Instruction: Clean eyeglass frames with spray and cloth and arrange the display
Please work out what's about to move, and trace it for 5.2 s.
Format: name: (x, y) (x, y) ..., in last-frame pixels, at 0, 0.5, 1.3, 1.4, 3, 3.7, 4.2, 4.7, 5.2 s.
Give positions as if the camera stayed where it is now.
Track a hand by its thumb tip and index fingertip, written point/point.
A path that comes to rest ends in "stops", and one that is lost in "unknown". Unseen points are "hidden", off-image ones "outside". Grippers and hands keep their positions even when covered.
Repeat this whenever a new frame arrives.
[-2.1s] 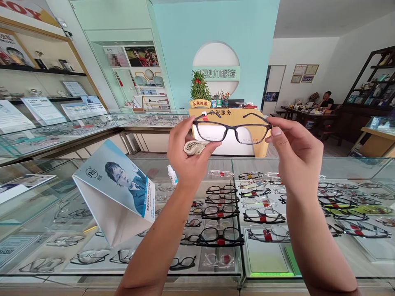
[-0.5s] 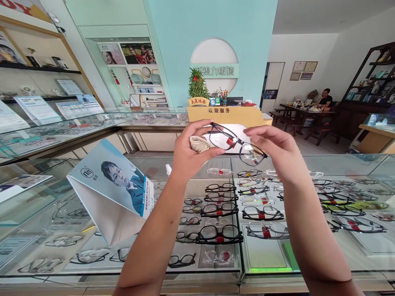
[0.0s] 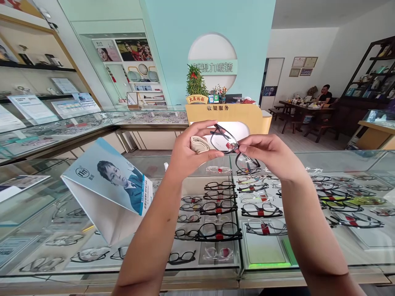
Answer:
black-framed eyeglasses: hidden hidden (225, 154) (227, 160) (223, 176) stops
clear pinkish eyeglasses: (218, 169) (218, 169) (218, 169) (218, 169) (218, 169) (217, 148) (217, 138) (232, 138) (237, 140)
beige cleaning cloth: (199, 145) (212, 146) (214, 149) (220, 157) hidden hidden (203, 140) (206, 146) (213, 159)
left hand: (227, 157)/(216, 122) (233, 139)/(228, 142) (223, 153)/(222, 153) (223, 162)/(222, 161) unknown
right hand: (237, 148)/(236, 152) (235, 136)/(230, 137) (238, 134)/(236, 142) (238, 134)/(236, 142) (232, 130)/(242, 146) (236, 156)/(233, 142) (245, 154)/(247, 137) (247, 150)/(249, 136) (241, 145)/(251, 134)

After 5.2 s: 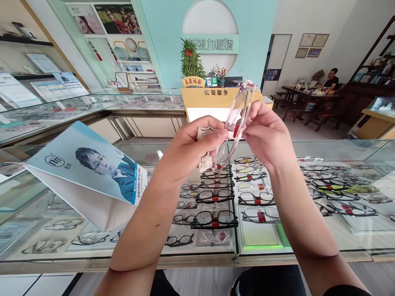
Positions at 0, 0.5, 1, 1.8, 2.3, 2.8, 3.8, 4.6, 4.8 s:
clear pinkish eyeglasses: (235, 126) (228, 122) (223, 117) (220, 120) (220, 121) (218, 120) (221, 127) (226, 132) (227, 131)
beige cleaning cloth: (206, 148) (206, 142) (204, 137) (201, 139) (199, 139) (194, 140) (198, 146) (204, 146) (204, 146)
left hand: (235, 131)/(222, 137) (228, 124)/(219, 133) (225, 121)/(217, 127) (226, 123)/(215, 128) (224, 124)/(214, 130) (217, 122)/(212, 129) (224, 131)/(214, 138) (229, 137)/(219, 140) (229, 134)/(220, 137)
right hand: (240, 131)/(252, 119) (238, 123)/(241, 123) (227, 128)/(229, 130) (223, 130)/(228, 135) (225, 129)/(230, 135) (237, 123)/(235, 123) (250, 116)/(239, 122) (225, 125)/(237, 116) (230, 124)/(239, 111)

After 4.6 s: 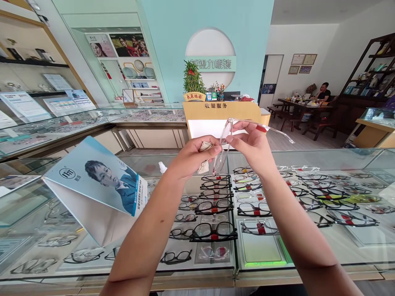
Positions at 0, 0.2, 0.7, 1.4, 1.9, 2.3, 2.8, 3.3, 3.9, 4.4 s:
clear pinkish eyeglasses: (224, 145) (225, 144) (221, 136) (225, 138) (231, 135) (239, 150) (217, 174) (214, 179) (216, 179) (219, 178)
beige cleaning cloth: (204, 158) (204, 158) (200, 149) (202, 145) (202, 154) (185, 188) (180, 191) (170, 196) stops
left hand: (227, 149)/(218, 151) (227, 146)/(219, 149) (218, 136)/(212, 138) (221, 138)/(217, 140) (214, 138)/(214, 142) (194, 179)/(191, 180) (213, 176)/(210, 180) (214, 185)/(213, 186) (214, 184)/(214, 182) (215, 181)/(214, 179)
right hand: (223, 138)/(234, 130) (228, 137)/(236, 125) (239, 138)/(244, 121) (213, 154)/(212, 142) (226, 136)/(217, 142) (240, 150)/(226, 158) (212, 195)/(209, 193) (210, 199)/(209, 200) (212, 195)/(208, 195) (214, 190)/(212, 192)

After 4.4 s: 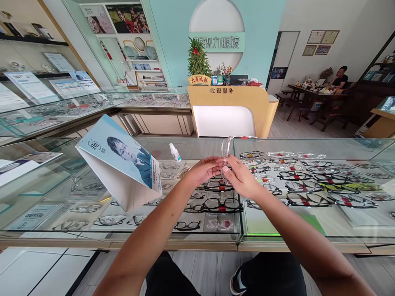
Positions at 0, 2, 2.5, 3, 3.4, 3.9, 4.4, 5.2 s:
clear pinkish eyeglasses: (226, 158) (223, 157) (208, 172) (196, 192) (193, 198) (195, 193) (200, 183) (210, 168)
right hand: (222, 167)/(219, 170) (220, 170)/(218, 173) (208, 196)/(202, 187) (199, 221)/(197, 208) (196, 226)/(197, 210) (198, 219)/(198, 204) (201, 208)/(199, 192) (210, 188)/(206, 178)

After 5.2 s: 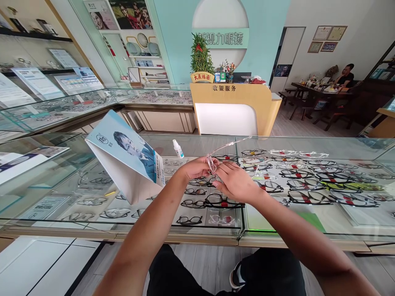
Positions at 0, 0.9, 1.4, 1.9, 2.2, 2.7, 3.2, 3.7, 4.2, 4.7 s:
clear pinkish eyeglasses: (213, 164) (226, 157) (234, 150) (235, 147) (233, 150) (227, 156) (224, 158) (224, 157) (233, 150) (239, 146)
small white spray bottle: (178, 149) (178, 149) (178, 147) (182, 144) (205, 153) (206, 158) (209, 159) (211, 160) (215, 162) (186, 147)
left hand: (219, 170)/(216, 166) (206, 143)/(202, 148) (180, 142)/(168, 139) (189, 145)/(186, 143) (194, 133)/(205, 155) (200, 138)/(208, 162) unknown
right hand: (212, 183)/(209, 174) (221, 170)/(218, 165) (230, 158)/(225, 158) (231, 156)/(224, 156) (231, 157)/(223, 159) (226, 161)/(218, 166) (224, 164)/(214, 169) (226, 163)/(214, 167) (235, 151)/(222, 155) (244, 145)/(230, 150)

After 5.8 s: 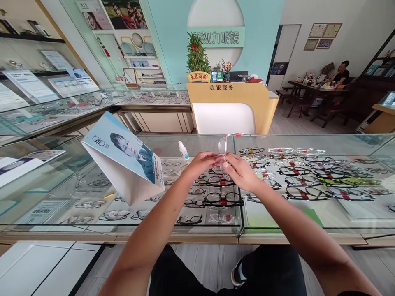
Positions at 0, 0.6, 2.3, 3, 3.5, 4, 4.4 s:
clear pinkish eyeglasses: (223, 154) (222, 155) (213, 167) (226, 155) (229, 153) (229, 152) (231, 149)
beige cleaning cloth: (185, 168) (185, 168) (185, 168) (185, 168) (185, 172) (198, 168) (217, 162)
left hand: (225, 158)/(222, 159) (223, 160)/(222, 163) (213, 171)/(215, 169) (194, 165)/(187, 165) (189, 165)/(184, 164) unknown
right hand: (223, 163)/(215, 166) (223, 166)/(214, 166) (216, 192)/(207, 187) (226, 169)/(214, 166) (229, 164)/(219, 162) (229, 157)/(219, 162) (232, 153)/(220, 158)

